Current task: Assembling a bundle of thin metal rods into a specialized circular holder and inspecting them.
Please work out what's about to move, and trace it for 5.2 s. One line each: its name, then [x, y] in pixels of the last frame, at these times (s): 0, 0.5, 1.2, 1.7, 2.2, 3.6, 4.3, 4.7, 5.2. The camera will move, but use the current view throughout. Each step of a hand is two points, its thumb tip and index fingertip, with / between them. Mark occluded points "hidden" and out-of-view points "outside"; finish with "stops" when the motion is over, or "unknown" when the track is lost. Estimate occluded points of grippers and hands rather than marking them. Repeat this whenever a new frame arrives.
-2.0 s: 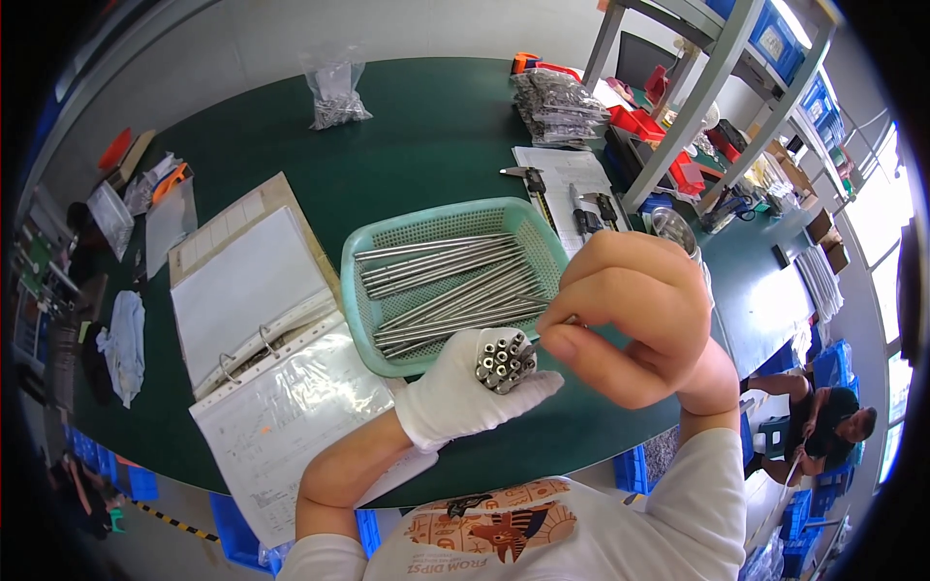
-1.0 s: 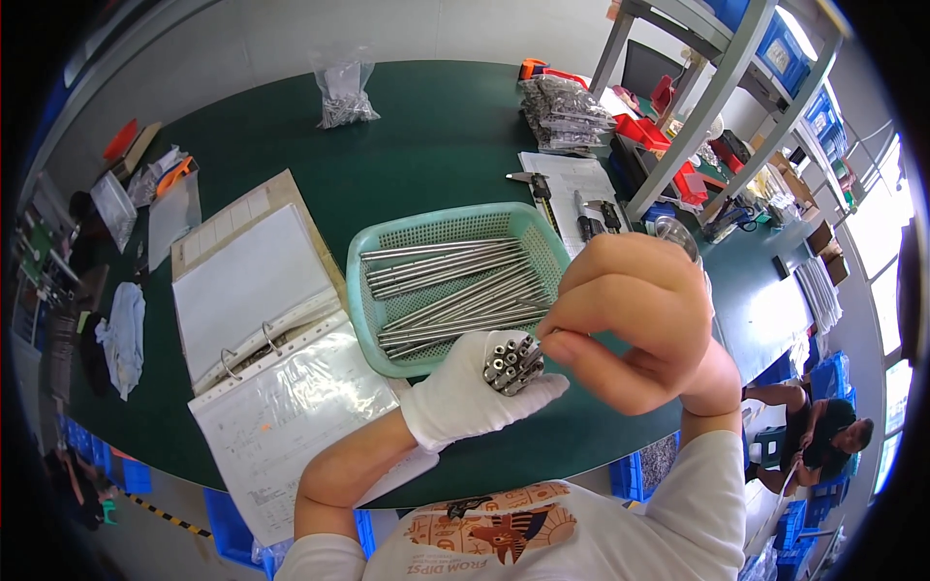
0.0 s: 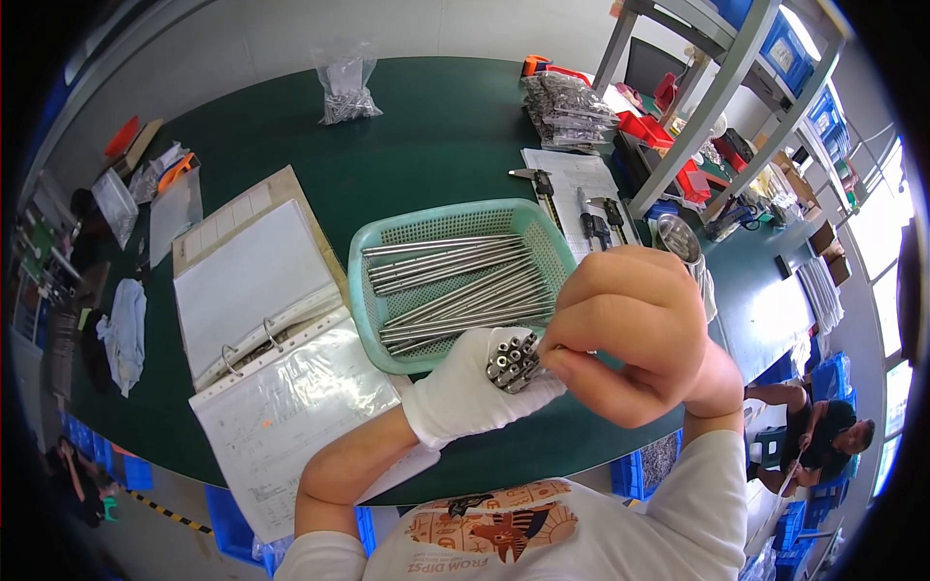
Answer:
bundle of steel rods: [513, 365] [514, 366] [517, 366] [518, 364] [518, 367] [474, 365] [474, 365] [503, 367] [509, 369]
thin steel gauge pin: [539, 367] [530, 356] [528, 345] [530, 332] [524, 329] hidden [612, 353] hidden hidden
thin steel gauge pin: hidden hidden hidden hidden hidden hidden [646, 327] [535, 329] [536, 344]
left hand: [560, 380]/[559, 366] [563, 371]/[557, 361] [565, 374]/[560, 361] [566, 377]/[555, 366] [566, 374]/[563, 357] [540, 385]/[512, 387] [537, 386]/[511, 388] [555, 389]/[528, 391] [560, 384]/[537, 385]
right hand: [559, 354]/[561, 344] [554, 340]/[553, 330] [557, 332]/[552, 326] [553, 315]/[551, 306] [539, 320]/[537, 311] [641, 329]/[641, 324] [652, 342]/[649, 327] [567, 310]/[553, 311] [544, 323]/[539, 322]

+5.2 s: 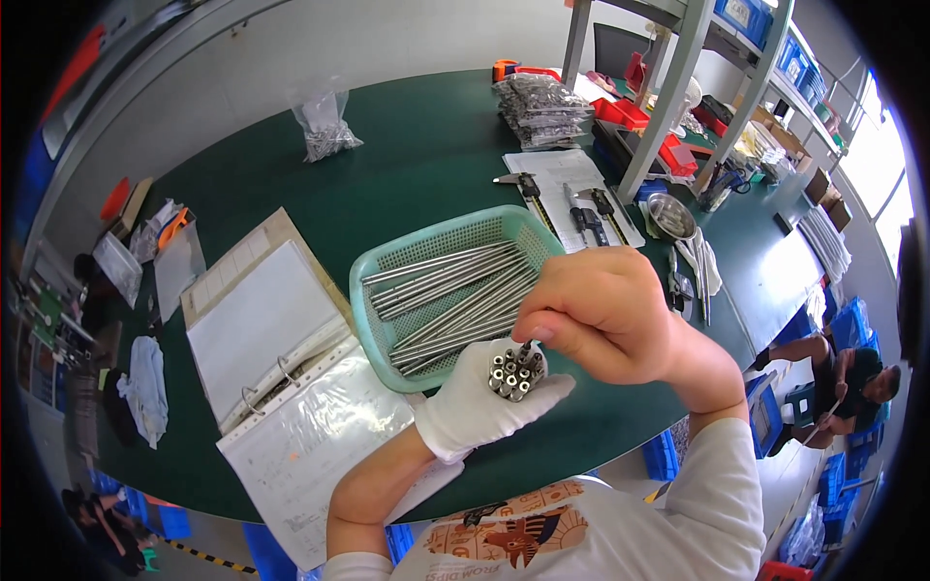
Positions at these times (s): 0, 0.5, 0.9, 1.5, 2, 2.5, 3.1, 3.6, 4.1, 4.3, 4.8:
left hand: [566, 381]/[544, 385] [564, 381]/[542, 385] [564, 386]/[556, 375] [562, 380]/[541, 384] [561, 376]/[541, 379] [564, 380]/[561, 367] [565, 383]/[564, 368] [566, 379]/[558, 371] [567, 378]/[564, 364] [565, 377]/[562, 363] [568, 374]/[556, 371]
right hand: [529, 326]/[527, 326] [525, 312]/[557, 310] [520, 332]/[565, 326] [537, 322]/[576, 321] [525, 326]/[561, 319] [546, 332]/[590, 333] [543, 347]/[582, 341] [548, 337]/[551, 334] [536, 353]/[571, 341] stops

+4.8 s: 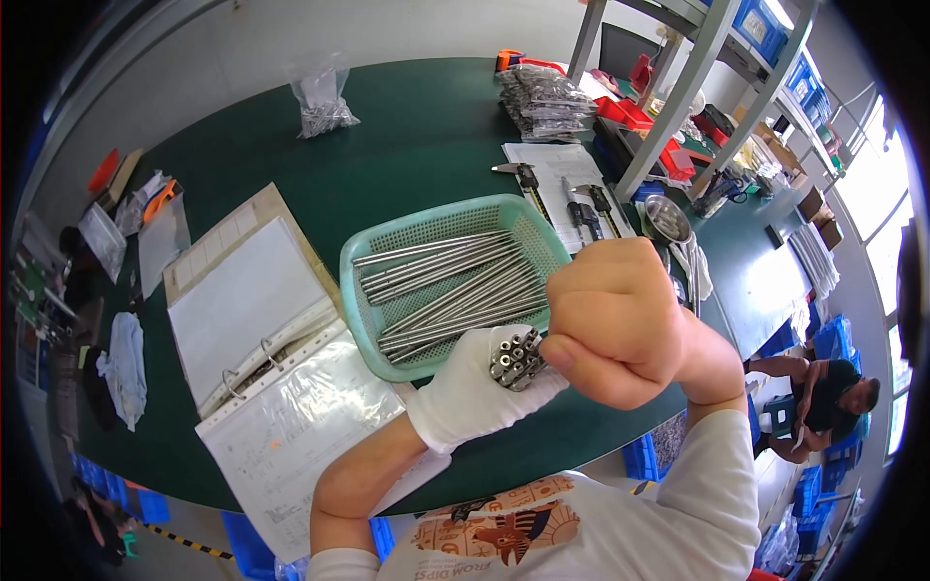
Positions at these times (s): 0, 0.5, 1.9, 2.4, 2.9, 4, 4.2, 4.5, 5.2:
bundle of steel rods: [516, 362] [514, 364] [519, 363] [511, 360] [556, 339] [514, 366] stops
thin steel gauge pin: [539, 357] hidden [539, 331] [537, 326] hidden [534, 346] [525, 346] [523, 333] [526, 338]
right hand: [545, 342]/[580, 338] [535, 361]/[566, 351] [541, 307]/[581, 316] [533, 318]/[570, 316] [566, 323]/[567, 308] [545, 325]/[553, 320] [537, 325]/[550, 317] [522, 317]/[538, 311] [528, 321]/[548, 314]

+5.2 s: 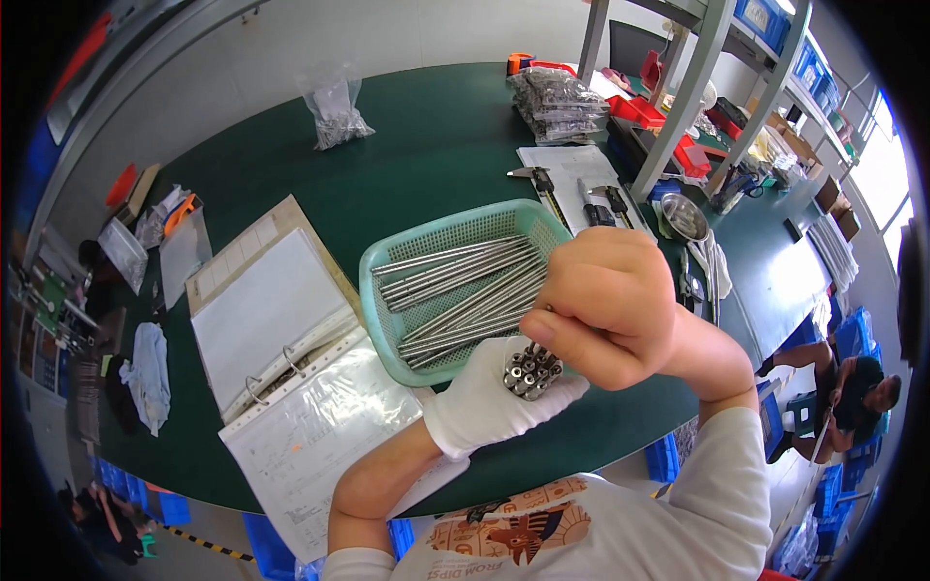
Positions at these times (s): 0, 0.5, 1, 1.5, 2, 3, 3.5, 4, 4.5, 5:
bundle of steel rods: [532, 372] [529, 375] [527, 380] [528, 377] [524, 372] [537, 370] [532, 375] [538, 372] [534, 376] [496, 369]
thin steel gauge pin: [535, 344] [540, 347] [541, 347] hidden hidden [542, 358] [535, 354] [529, 350] [581, 303] [621, 263]
left hand: [579, 381]/[570, 366] [577, 369]/[571, 353] [577, 374]/[568, 362] [580, 372]/[572, 362] [570, 365]/[565, 357] [581, 376]/[568, 368] [574, 371]/[566, 364] [585, 375]/[573, 369] [579, 381]/[569, 373] [559, 384]/[537, 385]
right hand: [536, 328]/[556, 320] [530, 344]/[563, 337] [525, 353]/[556, 346] [540, 346]/[568, 338] [531, 335]/[567, 331] [539, 343]/[569, 336] [523, 353]/[553, 341] [532, 326]/[562, 323] [524, 349]/[546, 337] [657, 283]/[633, 267]

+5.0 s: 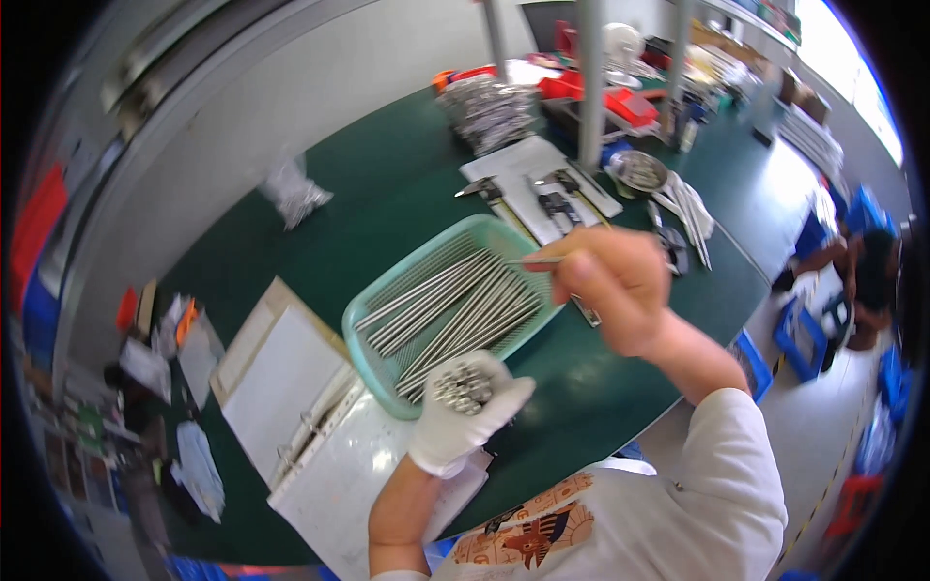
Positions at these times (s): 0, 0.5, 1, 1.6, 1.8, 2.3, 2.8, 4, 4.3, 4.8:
bundle of steel rods: [464, 389] [422, 402] [544, 436] [568, 364] [510, 374] [497, 391] [492, 385] [502, 391] [501, 394] [488, 393]
thin steel gauge pin: [529, 261] [566, 323] [589, 365] hidden hidden hidden [526, 306] [486, 375] [487, 363] [488, 342]
left hand: [528, 387]/[507, 394] [343, 342]/[354, 383] [456, 365]/[458, 403] [522, 366]/[534, 376] [484, 422]/[518, 426] [542, 383]/[524, 344] [542, 372]/[532, 380] [547, 375]/[539, 371] [548, 376]/[537, 373] [540, 370]/[531, 359]
right hand: [571, 268]/[546, 259] [590, 444]/[576, 435] [575, 457]/[582, 384] [539, 418]/[545, 398] [473, 399]/[492, 390] [477, 428]/[462, 403] [566, 297]/[535, 298] [485, 369]/[521, 345] [484, 369]/[518, 344] [467, 365]/[472, 365]

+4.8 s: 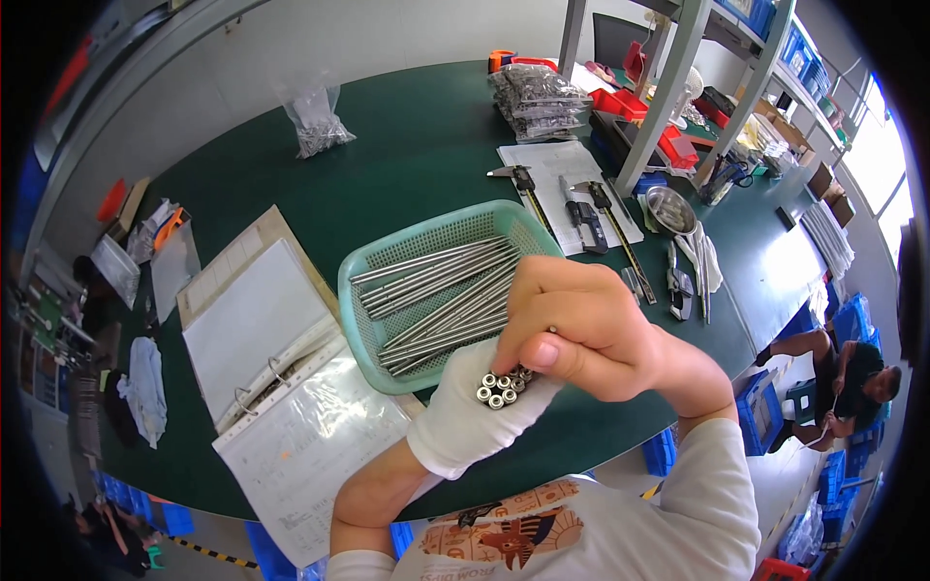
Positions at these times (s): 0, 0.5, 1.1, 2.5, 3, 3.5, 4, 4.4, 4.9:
thin steel gauge pin: [543, 337] [544, 347] [545, 358] [547, 368] [537, 373] [521, 347] [525, 339] [532, 355] [538, 366]
right hand: [522, 358]/[513, 356] [562, 347]/[542, 383] [536, 355]/[568, 344] [544, 363]/[569, 352] [544, 361]/[568, 352] [527, 326]/[550, 326] [522, 346]/[545, 339] [531, 354]/[552, 345] [538, 362]/[567, 352]

